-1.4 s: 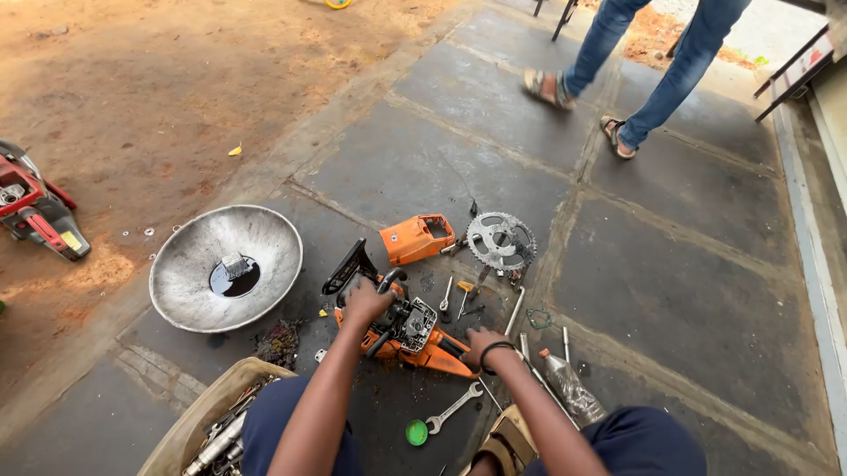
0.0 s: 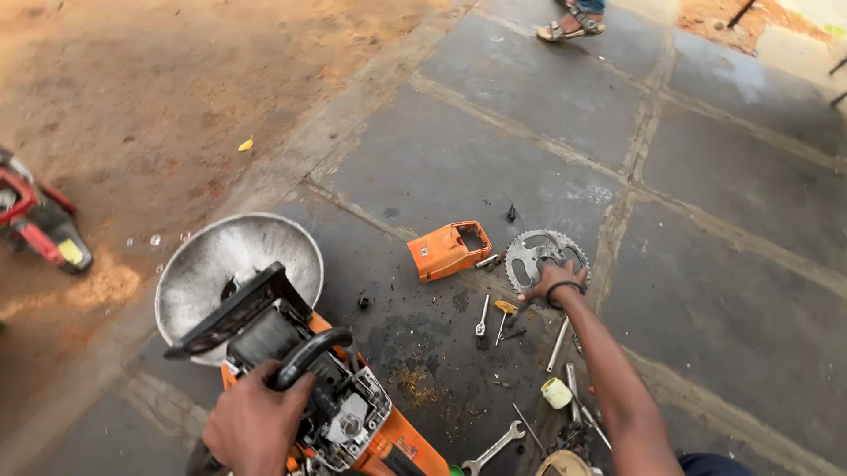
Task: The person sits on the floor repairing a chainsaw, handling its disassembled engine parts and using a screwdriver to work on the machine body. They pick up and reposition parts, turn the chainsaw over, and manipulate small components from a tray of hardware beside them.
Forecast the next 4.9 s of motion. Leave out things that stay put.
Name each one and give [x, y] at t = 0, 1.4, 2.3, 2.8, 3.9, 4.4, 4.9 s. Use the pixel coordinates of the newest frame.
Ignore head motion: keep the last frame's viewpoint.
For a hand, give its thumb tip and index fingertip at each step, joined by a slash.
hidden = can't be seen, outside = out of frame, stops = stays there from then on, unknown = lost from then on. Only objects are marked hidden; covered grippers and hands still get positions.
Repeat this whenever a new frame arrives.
orange chainsaw body: [318, 397] [417, 399] [454, 408] [433, 391] [453, 396] [432, 389] [432, 389]
toothed metal sprocket: [545, 263] [473, 381] hidden hidden hidden hidden hidden
left hand: [311, 381]/[282, 366] [401, 368]/[379, 352] [462, 350]/[429, 351] [461, 336]/[430, 343] [471, 414]/[458, 372] outside/[445, 469] outside/[433, 462]
right hand: [520, 303]/[543, 278] [469, 467]/[478, 464] [501, 413]/[520, 402] [447, 382]/[467, 372] outside [584, 472]/[591, 459] outside

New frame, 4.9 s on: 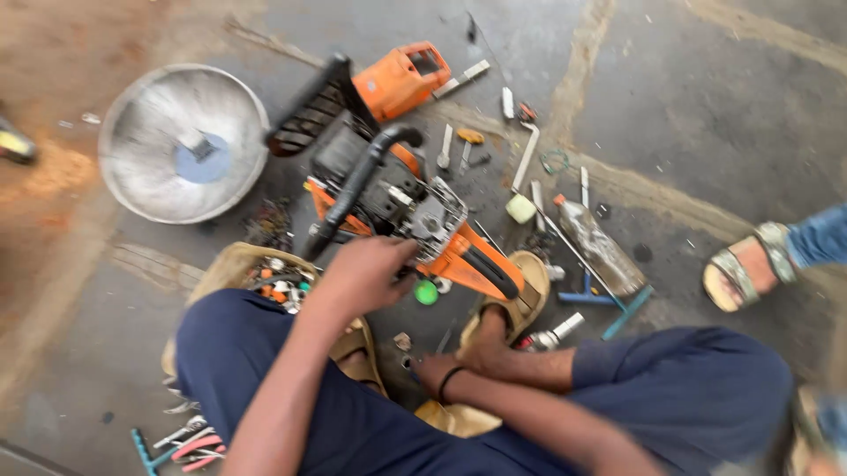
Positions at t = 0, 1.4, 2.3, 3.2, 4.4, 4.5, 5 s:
orange chainsaw body: [404, 212] [426, 193] [404, 185] stops
T-shaped spark plug wrench: [410, 366] [455, 158] [439, 125] [436, 139] [373, 209] [384, 203] [404, 198]
left hand: [410, 277]/[406, 258] [427, 267]/[417, 256] [410, 185]/[348, 151] [428, 153]/[380, 154] [377, 220]/[358, 191] [384, 234]/[380, 204] [391, 243]/[385, 206]
right hand: [423, 381]/[424, 370] [460, 166]/[468, 144] [432, 126]/[443, 100] outside [452, 171]/[459, 163] [438, 191]/[443, 183] [433, 195]/[442, 188]

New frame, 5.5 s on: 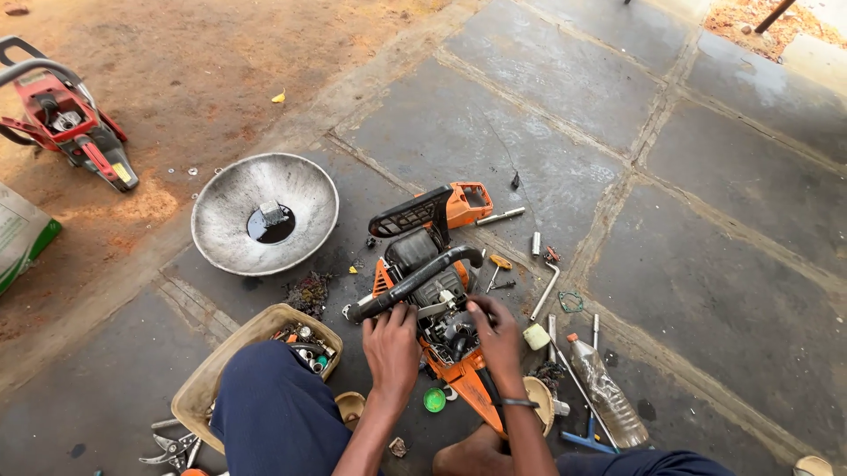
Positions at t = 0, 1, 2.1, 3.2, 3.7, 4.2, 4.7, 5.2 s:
T-shaped spark plug wrench: [431, 309] [456, 322] [396, 472] [408, 473] stops
left hand: [405, 326]/[411, 306] [430, 325]/[431, 318] [410, 453]/[412, 431] [431, 377]/[426, 370] [433, 383]/[429, 376] stops
right hand: [473, 306]/[471, 302] [444, 326]/[455, 298] [452, 314]/[462, 310] [457, 312]/[468, 311] [454, 315]/[464, 312] [451, 317]/[464, 309] stops

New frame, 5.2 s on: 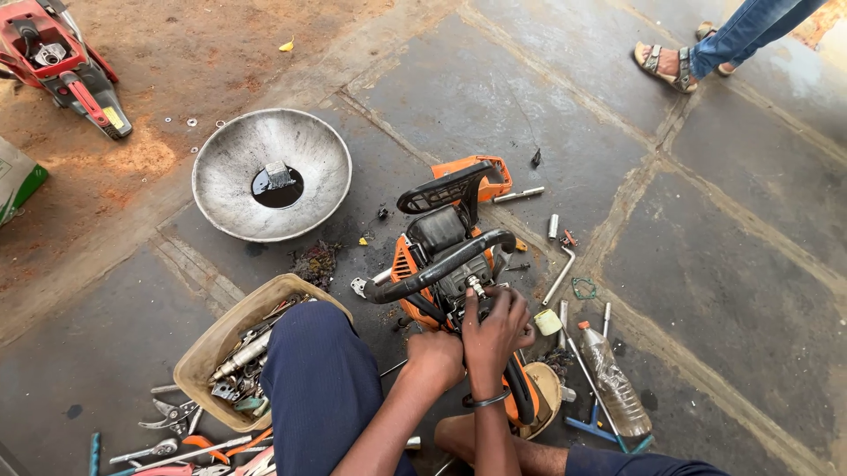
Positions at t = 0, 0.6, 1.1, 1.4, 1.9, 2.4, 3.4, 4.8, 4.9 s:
white spark plug: [475, 284] [473, 283] [473, 283] [474, 285] [476, 285] [531, 291] hidden hidden hidden
left hand: [453, 364]/[447, 355] [452, 363]/[448, 356] [454, 367]/[449, 357] [455, 364]/[448, 356] [457, 365]/[449, 358] [451, 340]/[428, 340] [467, 333]/[472, 348] [456, 329]/[459, 328] [460, 323]/[463, 322]
right hand: [471, 295]/[488, 289] [476, 289]/[482, 294] [470, 290]/[483, 291] [472, 295]/[484, 290] [479, 299]/[479, 293] [537, 300]/[542, 296] [472, 335]/[484, 305] [474, 264]/[479, 271] [471, 256]/[472, 256]

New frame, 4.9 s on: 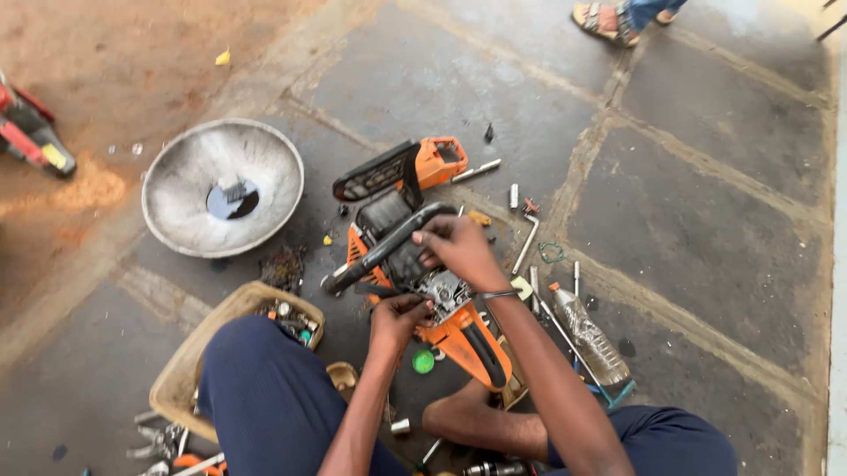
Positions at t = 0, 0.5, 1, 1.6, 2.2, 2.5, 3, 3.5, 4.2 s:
left hand: [428, 306]/[432, 304] [425, 308]/[420, 304] [415, 305]/[414, 302] [417, 300]/[418, 298] [423, 306]/[422, 304] [422, 305]/[421, 302] [420, 302]/[417, 303] [420, 306]/[417, 301] [412, 315]/[410, 314]
right hand: [421, 237]/[424, 237] [460, 328]/[461, 320] [442, 321]/[439, 315] [446, 320]/[437, 314] [448, 322]/[440, 313] [441, 321]/[441, 313] [442, 320]/[442, 310] [442, 314]/[443, 306] [448, 312]/[450, 306]

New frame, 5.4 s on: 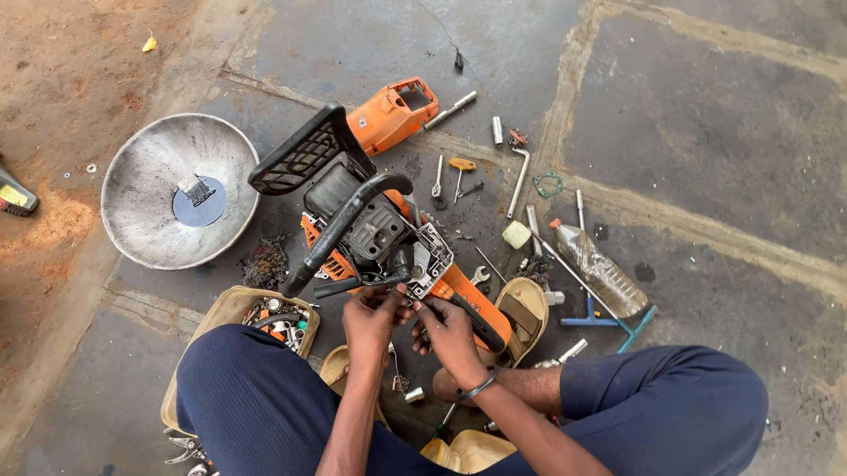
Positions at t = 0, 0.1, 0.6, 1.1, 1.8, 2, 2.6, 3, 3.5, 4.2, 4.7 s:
left hand: [401, 288]/[401, 289] [396, 286]/[396, 288] [392, 286]/[394, 290] [394, 286]/[382, 295] [408, 298]/[404, 288] [409, 297]/[404, 286] [400, 304]/[404, 289] [394, 306]/[401, 289] [391, 307]/[401, 289] [405, 306]/[407, 293] [406, 306]/[405, 292]

